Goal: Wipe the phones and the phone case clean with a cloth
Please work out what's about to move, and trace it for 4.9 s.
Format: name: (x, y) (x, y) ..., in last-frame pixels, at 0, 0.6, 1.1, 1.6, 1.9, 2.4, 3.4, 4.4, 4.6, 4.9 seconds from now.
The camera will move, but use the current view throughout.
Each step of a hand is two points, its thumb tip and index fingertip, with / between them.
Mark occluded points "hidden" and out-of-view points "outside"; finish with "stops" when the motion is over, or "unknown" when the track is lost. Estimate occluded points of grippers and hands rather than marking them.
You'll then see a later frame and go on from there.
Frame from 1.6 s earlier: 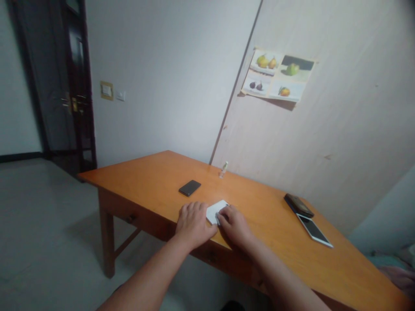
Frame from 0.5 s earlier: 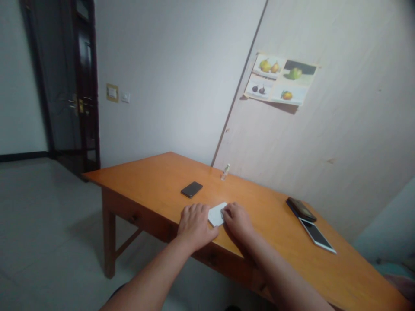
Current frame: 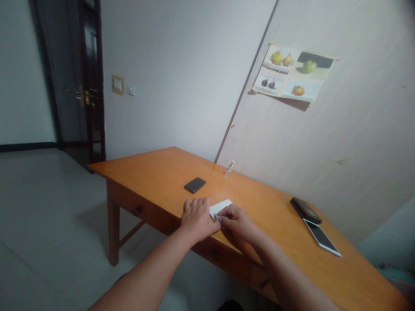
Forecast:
white smartphone: (220, 209) (221, 210) (218, 211) (218, 210) (220, 210) (221, 210) (222, 210) (228, 206) (228, 204) (223, 204)
small grey cloth: (217, 217) (220, 220) (221, 208) (221, 206) (229, 204) (226, 211) (225, 213) (237, 205) (223, 206) (226, 203)
left hand: (217, 221)/(212, 204) (218, 222)/(212, 202) (216, 221)/(213, 209) (215, 222)/(212, 208) (216, 222)/(212, 208) (217, 222)/(213, 211) (217, 221)/(212, 212) (219, 211)/(215, 214) (217, 211)/(215, 209) (215, 211)/(216, 207)
right hand: (222, 218)/(219, 219) (221, 218)/(220, 220) (223, 207)/(222, 209) (224, 203)/(222, 204) (228, 201)/(225, 203) (229, 211)/(226, 216) (227, 215)/(223, 217) (240, 199)/(236, 201) (227, 204)/(222, 205) (229, 200)/(224, 203)

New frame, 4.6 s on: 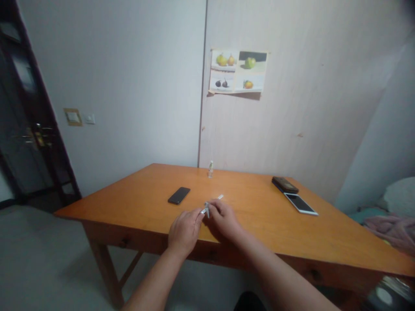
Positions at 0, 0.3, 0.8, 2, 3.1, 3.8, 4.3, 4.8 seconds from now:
small grey cloth: (207, 209) (210, 205) (203, 208) (218, 192) (223, 202) (221, 205) (225, 198) (221, 199)
left hand: (202, 216)/(202, 214) (201, 216)/(202, 212) (198, 216)/(199, 215) (200, 215)/(199, 216) (207, 226)/(207, 217) (207, 221)/(199, 216) (200, 219)/(198, 203) (200, 216)/(198, 220)
right hand: (210, 206)/(206, 208) (211, 202)/(209, 205) (206, 204)/(203, 209) (218, 190)/(218, 195) (225, 200)/(224, 203) (223, 202)/(223, 205) (226, 195)/(224, 198) (221, 196)/(220, 200)

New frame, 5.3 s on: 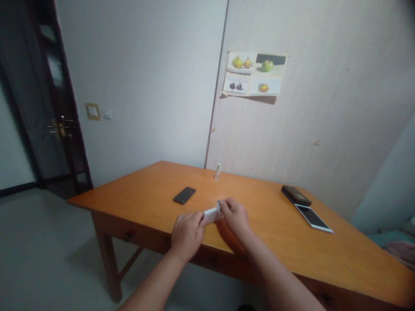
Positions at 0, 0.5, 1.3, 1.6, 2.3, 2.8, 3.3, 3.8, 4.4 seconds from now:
white smartphone: (213, 214) (222, 208) (214, 213) (212, 215) (221, 207) (215, 213) (216, 213) (211, 215) (212, 213)
small grey cloth: (219, 207) (201, 215) (222, 204) (213, 208) (206, 211) (226, 203) (227, 202) (211, 209) (207, 211)
right hand: (221, 202)/(220, 209) (206, 207)/(206, 215) (223, 199)/(223, 207) (215, 202)/(215, 210) (210, 204)/(211, 212) (227, 198)/(227, 205) (228, 197)/(229, 204) (214, 202)/(215, 209) (212, 203)/(213, 211)

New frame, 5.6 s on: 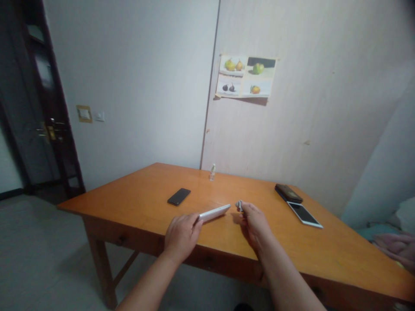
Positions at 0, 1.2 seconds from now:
white smartphone: (215, 213) (215, 225)
small grey cloth: (239, 206) (215, 230)
left hand: (200, 221)/(199, 224) (205, 236)/(203, 223)
right hand: (240, 203)/(240, 210) (216, 240)/(213, 230)

